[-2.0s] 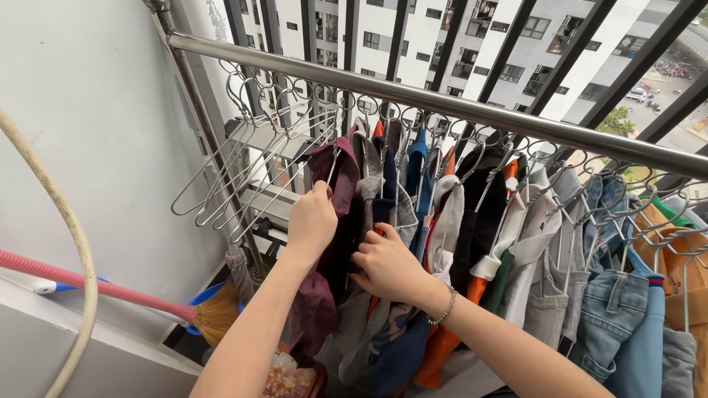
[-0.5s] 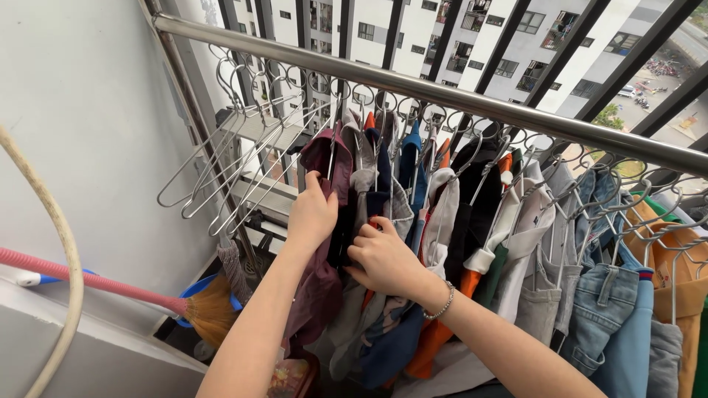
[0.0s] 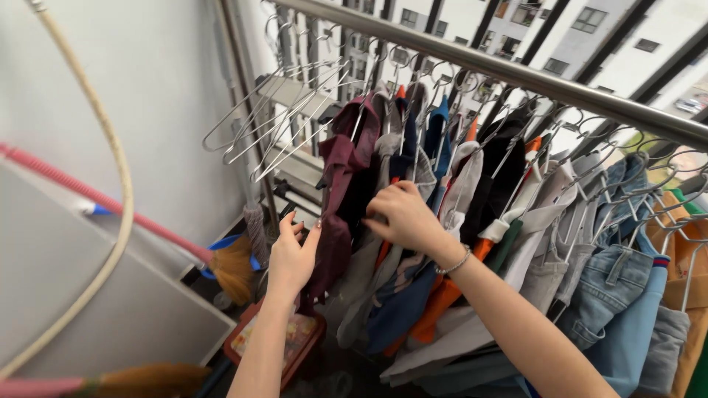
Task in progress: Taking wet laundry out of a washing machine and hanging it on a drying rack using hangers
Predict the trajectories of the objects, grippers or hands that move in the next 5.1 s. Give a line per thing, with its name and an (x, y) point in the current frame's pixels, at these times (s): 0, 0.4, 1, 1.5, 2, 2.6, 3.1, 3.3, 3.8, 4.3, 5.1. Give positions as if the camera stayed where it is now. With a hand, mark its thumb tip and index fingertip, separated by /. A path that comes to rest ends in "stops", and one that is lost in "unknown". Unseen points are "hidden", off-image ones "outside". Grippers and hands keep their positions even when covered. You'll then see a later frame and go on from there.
left hand: (320, 224)/(294, 216) (295, 344)/(283, 339) outside outside outside outside outside outside outside outside unknown
right hand: (367, 223)/(372, 216) (396, 278)/(390, 264) outside outside outside outside outside outside outside outside unknown

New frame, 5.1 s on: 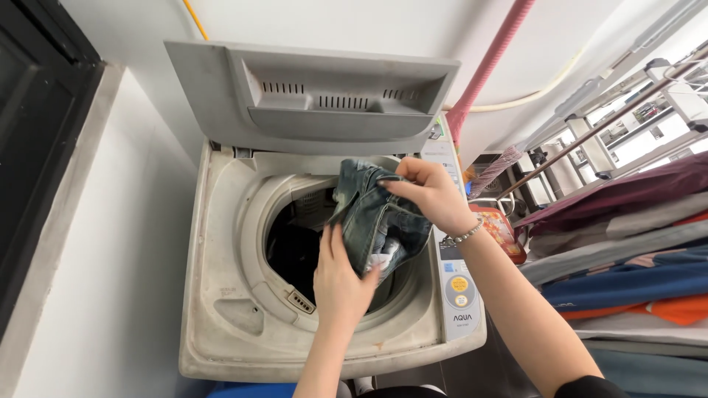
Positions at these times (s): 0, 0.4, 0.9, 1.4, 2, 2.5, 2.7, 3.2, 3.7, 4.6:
faded denim shorts: (376, 219) (375, 252) (355, 249) (370, 255) (426, 248) (479, 279) (527, 296) (699, 340) (691, 338) (634, 271)
left hand: (378, 268)/(337, 225) (319, 214)/(317, 211) (325, 201)/(324, 211) (290, 234)/(287, 236) (418, 279)/(407, 226) (475, 224)/(464, 232) (593, 236)/(577, 245) outside (645, 263)/(627, 257) (617, 211)/(608, 217)
right hand: (386, 186)/(393, 192) (420, 183)/(424, 190) (393, 281)/(400, 250) (462, 221)/(453, 209) (464, 219)/(457, 209) (555, 241)/(552, 221) (590, 269)/(603, 245) outside outside outside

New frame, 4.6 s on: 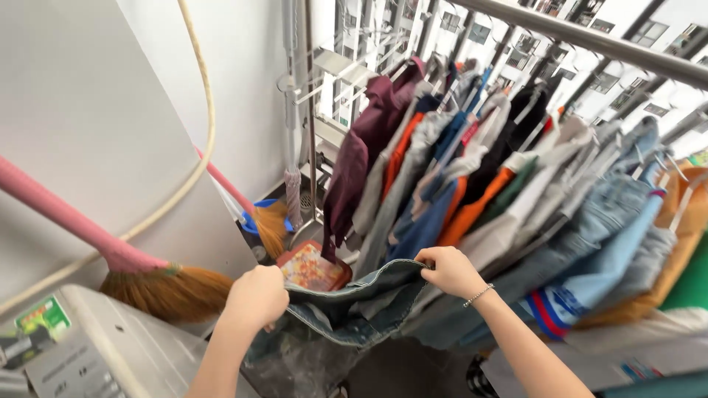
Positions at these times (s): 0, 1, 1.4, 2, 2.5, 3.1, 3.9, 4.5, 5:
faded denim shorts: (348, 307) (287, 239) (288, 232) (303, 233) (301, 238) (313, 274) (293, 307) (308, 314) (297, 308)
metal wire hanger: (360, 61) (354, 71) (358, 59) (355, 46) (366, 127) (409, 243) (383, 285) (350, 295) (368, 290)
left hand: (267, 294)/(273, 297) (242, 217)/(248, 225) (259, 205)/(265, 209) (271, 206)/(273, 211) (280, 198)/(277, 202) (256, 221)/(256, 222) (243, 249)/(242, 248) (319, 261)/(308, 272) (361, 287)/(333, 263)
right hand: (428, 272)/(417, 270) (342, 81)/(356, 82) (361, 73)/(356, 70) (361, 82)/(357, 74) (383, 147)/(376, 141) (476, 259)/(461, 257) (457, 284)/(442, 285) (403, 296)/(391, 297) (410, 287)/(400, 288)

